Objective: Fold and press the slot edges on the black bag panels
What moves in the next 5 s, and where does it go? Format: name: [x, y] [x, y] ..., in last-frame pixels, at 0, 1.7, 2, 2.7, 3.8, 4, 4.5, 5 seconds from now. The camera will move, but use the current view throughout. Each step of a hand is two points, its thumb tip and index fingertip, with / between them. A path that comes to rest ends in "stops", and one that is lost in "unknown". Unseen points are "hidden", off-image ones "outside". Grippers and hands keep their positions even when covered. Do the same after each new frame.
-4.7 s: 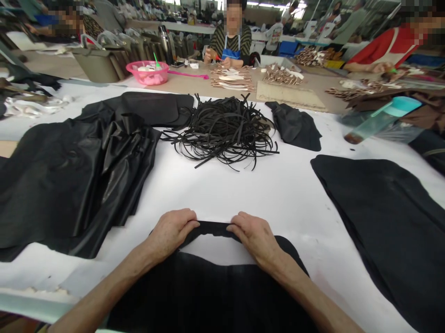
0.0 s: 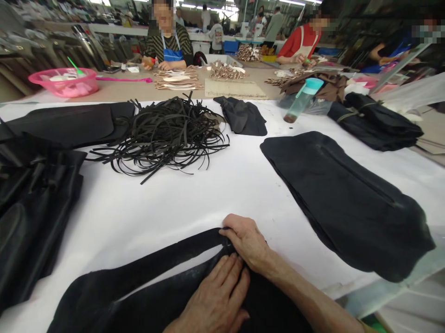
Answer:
black bag panel with slot: [174, 294] hidden hidden hidden [212, 262] [203, 285] [193, 314] [193, 299]
pink thread snips: hidden hidden hidden [214, 119] [272, 189] [287, 219] [265, 266] [252, 252]
left hand: [251, 317]/[251, 272] [209, 161]/[218, 139] [220, 142]/[221, 123] [210, 114]/[206, 117] [229, 189]/[229, 195] [228, 230]/[230, 225] [233, 232]/[232, 236] [235, 227]/[234, 235]
right hand: [223, 230]/[227, 236] [227, 135]/[226, 138] [225, 130]/[223, 133] [226, 134]/[221, 133] [274, 194]/[281, 204] [286, 224]/[285, 237] [267, 269]/[262, 274] [251, 261]/[269, 266]

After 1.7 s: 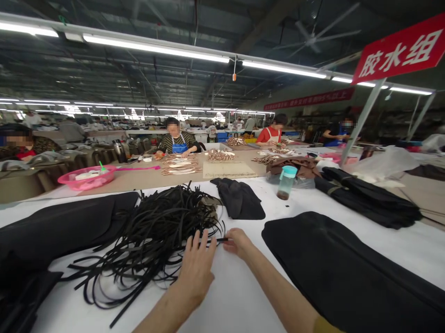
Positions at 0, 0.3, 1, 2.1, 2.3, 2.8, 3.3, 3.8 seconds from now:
pink thread snips: hidden hidden [210, 209] outside outside outside outside outside
left hand: [205, 273]/[215, 239] [218, 234]/[217, 213] [207, 205]/[202, 207] outside outside outside outside outside
right hand: [224, 228]/[224, 230] [222, 220]/[220, 223] [223, 224]/[219, 223] outside outside outside outside outside

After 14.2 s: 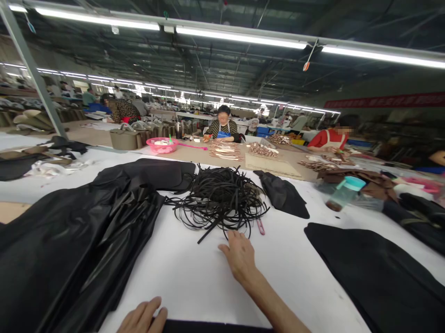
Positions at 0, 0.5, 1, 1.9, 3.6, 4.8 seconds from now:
thin black strip: hidden [223, 227] [231, 228] [290, 315] outside outside
right hand: [225, 245]/[226, 240] [224, 231]/[221, 238] [233, 232]/[233, 242] outside outside outside

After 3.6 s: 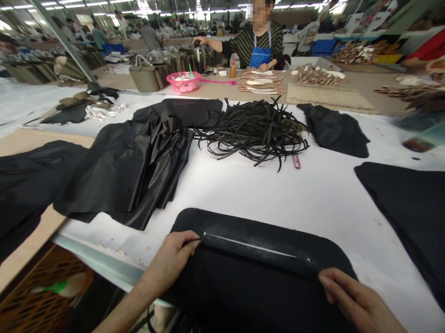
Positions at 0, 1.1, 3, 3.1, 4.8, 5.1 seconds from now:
thin black strip: [257, 258] [249, 250] [251, 254] [257, 254] [257, 257] [253, 253]
left hand: [199, 240]/[195, 254] [198, 237]/[196, 244] unknown
right hand: [321, 279]/[331, 301] [316, 264]/[326, 286] [321, 268]/[331, 290] [322, 270]/[332, 292] [325, 274]/[333, 293] [323, 267]/[327, 283]

